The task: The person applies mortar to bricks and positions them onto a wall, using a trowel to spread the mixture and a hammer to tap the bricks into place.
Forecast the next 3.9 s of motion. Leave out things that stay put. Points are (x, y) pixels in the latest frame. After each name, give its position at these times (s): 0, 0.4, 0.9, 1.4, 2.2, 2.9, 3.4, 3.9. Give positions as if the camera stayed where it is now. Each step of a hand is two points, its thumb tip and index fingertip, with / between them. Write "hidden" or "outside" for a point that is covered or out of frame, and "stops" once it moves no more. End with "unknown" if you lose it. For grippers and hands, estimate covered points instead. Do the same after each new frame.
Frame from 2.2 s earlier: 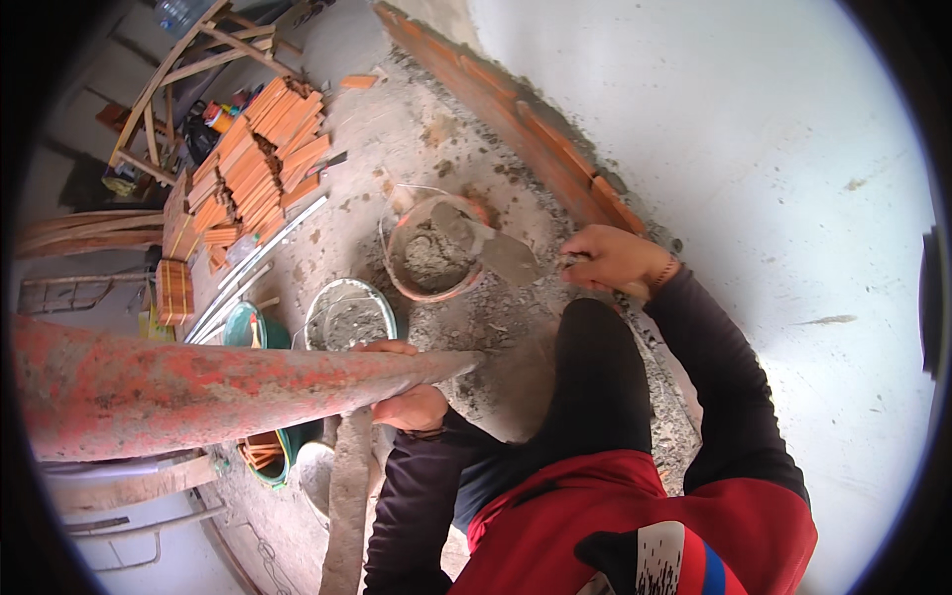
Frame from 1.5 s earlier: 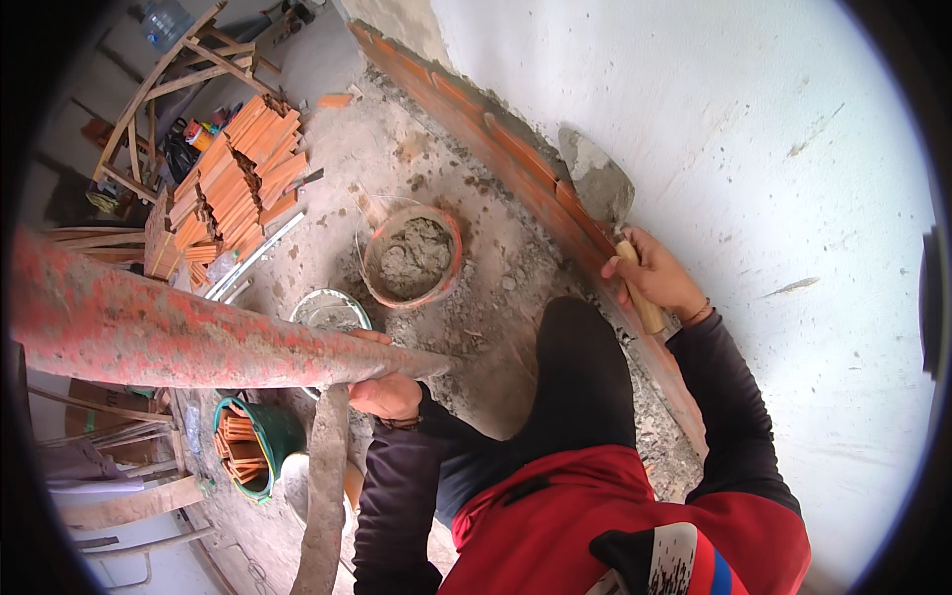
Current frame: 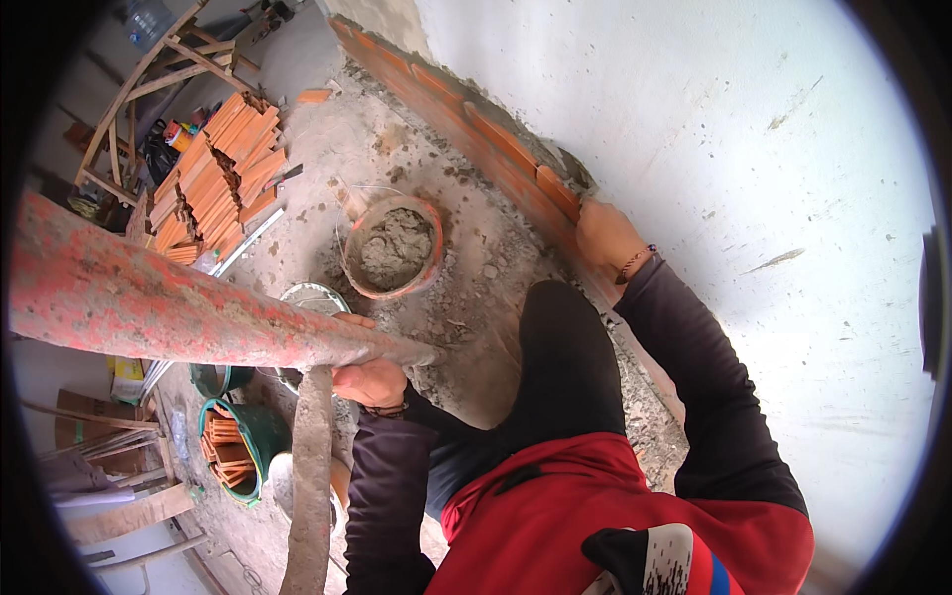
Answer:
wooden-handled trowel: (580, 180) (583, 180) (550, 204) (545, 200) (591, 247) (621, 277) (603, 267) (605, 267)
left hand: (337, 390)/(347, 317) (338, 389)/(338, 317) (336, 398)/(319, 317) (322, 395)/(297, 320) (319, 390)/(296, 318) (326, 388)/(309, 316) stops
right hand: (586, 223)/(590, 222) (590, 223)/(596, 220) (566, 217)/(560, 224) (568, 214)/(560, 220) (619, 273)/(611, 279) (655, 304)/(641, 311) (630, 288)/(624, 300) (629, 288)/(626, 300)

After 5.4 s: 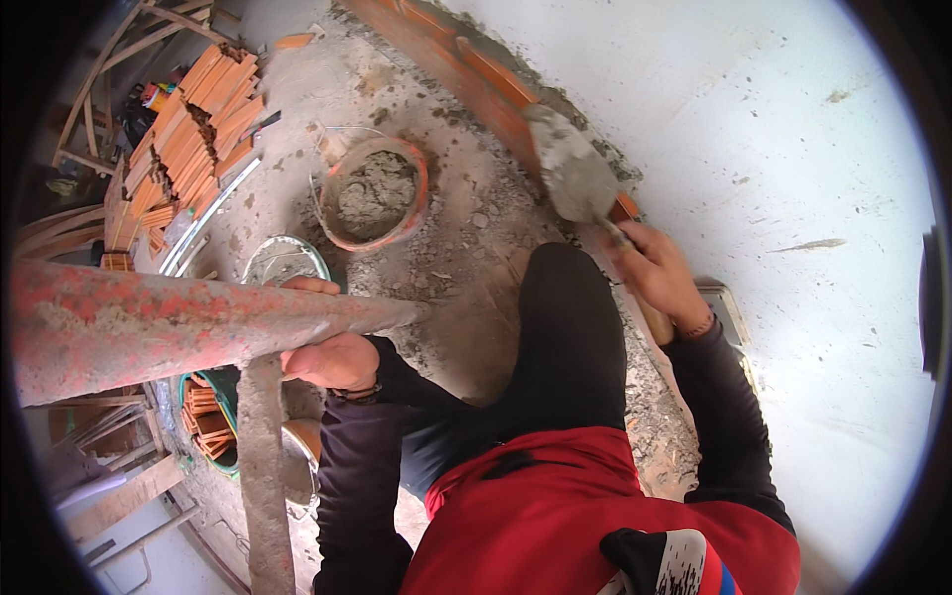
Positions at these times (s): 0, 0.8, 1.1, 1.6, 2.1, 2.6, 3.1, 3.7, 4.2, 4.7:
wooden-handled trowel: (586, 193) (447, 251) (601, 223) (647, 206) (647, 199) (487, 165) (398, 152) (389, 202) (411, 193) (558, 171)
left hand: (290, 379)/(265, 279) (283, 389)/(260, 285) (280, 389)/(254, 289) (276, 391)/(251, 290) (278, 390)/(253, 288) (279, 397)/(246, 292) (286, 400)/(255, 300) (290, 393)/(258, 299) (285, 391)/(261, 300) (283, 386)/(257, 290)
right hand: (613, 253)/(612, 256) (497, 297)/(487, 266) (601, 271)/(606, 262) (648, 254)/(657, 256) (648, 244)/(660, 247) (522, 210)/(529, 203) (387, 201)/(387, 187) (405, 186)/(405, 176) (450, 212)/(461, 203) (575, 198)/(574, 206)

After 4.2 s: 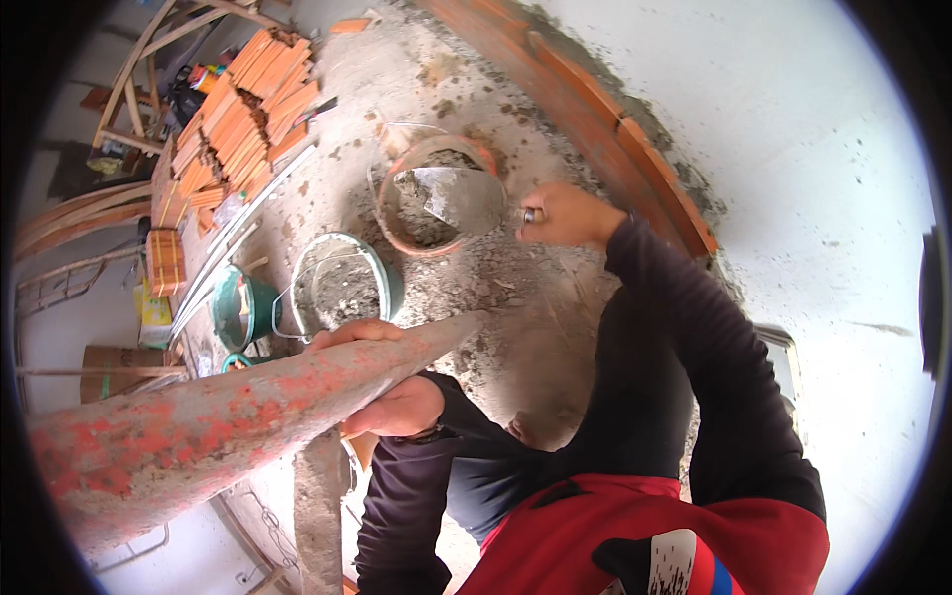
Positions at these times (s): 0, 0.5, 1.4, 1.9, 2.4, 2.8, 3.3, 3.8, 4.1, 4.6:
wooden-handled trowel: (479, 204) (639, 194) (633, 200) (611, 263) (605, 205) (637, 178) (635, 189) (655, 207) (550, 189) (477, 136)
left hand: (340, 440)/(312, 330) (337, 435)/(308, 321) (342, 438)/(302, 323) (336, 444)/(303, 324) (309, 461)/(289, 323) (309, 436)/(289, 307) (304, 459)/(275, 340) (303, 458)/(293, 341) (319, 446)/(308, 327) (321, 446)/(288, 315)
right hand: (522, 229)/(534, 218) (655, 226)/(653, 235) (651, 241)/(658, 229) (651, 280)/(655, 281) (618, 259)/(614, 260) (613, 230)/(620, 222) (615, 238)/(623, 234) (617, 254)/(624, 253) (569, 240)/(577, 234) (449, 198)/(447, 191)

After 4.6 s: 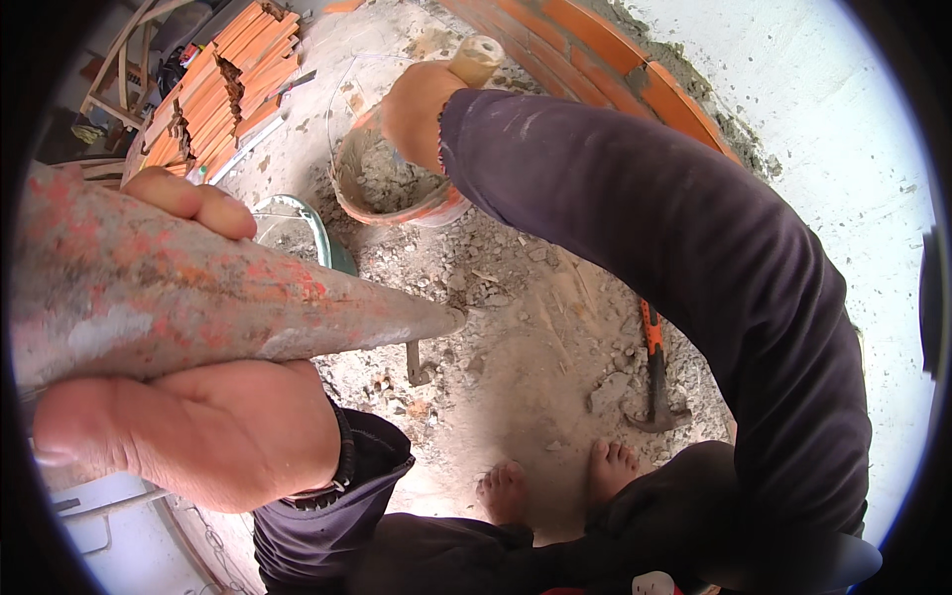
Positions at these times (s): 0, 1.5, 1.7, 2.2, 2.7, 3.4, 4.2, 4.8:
wooden-handled trowel: (473, 62) (420, 171) (421, 168) (522, 208) (646, 157) (659, 160) (642, 142) (647, 175)
right hand: (428, 136)/(426, 132) (437, 147)/(435, 139) (448, 155)/(462, 146) (587, 239)/(604, 230) (675, 202)/(675, 216) (676, 210)/(680, 217) (665, 188)/(669, 198) (669, 233)/(675, 236)

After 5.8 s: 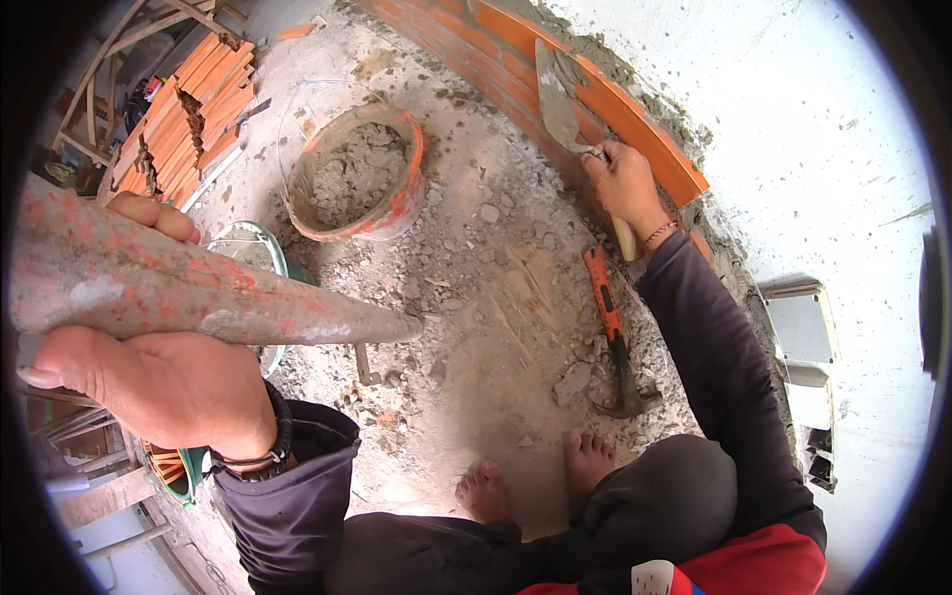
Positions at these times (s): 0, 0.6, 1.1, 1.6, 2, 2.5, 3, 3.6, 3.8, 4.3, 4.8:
wooden-handled trowel: (561, 122) (549, 169) (371, 214) (582, 144) (593, 175) (609, 178) (647, 246) (682, 279) (674, 284) (660, 273) (726, 197)
right hand: (586, 156)/(595, 163) (582, 224)/(594, 221) (404, 219)/(412, 235) (562, 191)/(567, 198) (565, 219)/(576, 221) (577, 222)/(581, 228) (606, 292)/(610, 299) (650, 327)/(651, 332) (650, 336)/(650, 341) (652, 334)/(659, 336) (767, 242)/(766, 263)

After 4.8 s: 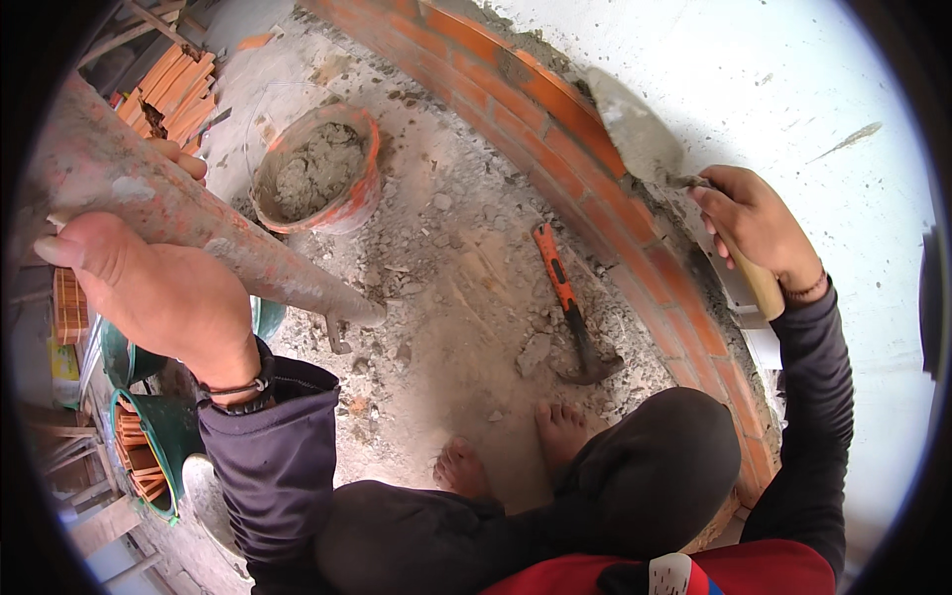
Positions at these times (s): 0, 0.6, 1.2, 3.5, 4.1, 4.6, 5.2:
wooden-handled trowel: (654, 156) (567, 79) (556, 74) (607, 214) (377, 175) (563, 262) (658, 279)
left hand: (56, 253)/(128, 146) (62, 234)/(152, 151) (63, 233)/(151, 203) (133, 178)/(143, 122) (41, 250)/(99, 155) (39, 271)/(88, 163) (40, 267)/(91, 153)
right hand: (697, 190)/(700, 210) (586, 86)/(612, 93) (582, 69)/(597, 87) (647, 280)/(640, 272) (430, 235)/(419, 214) (561, 327)/(557, 309) (658, 345)/(670, 319)

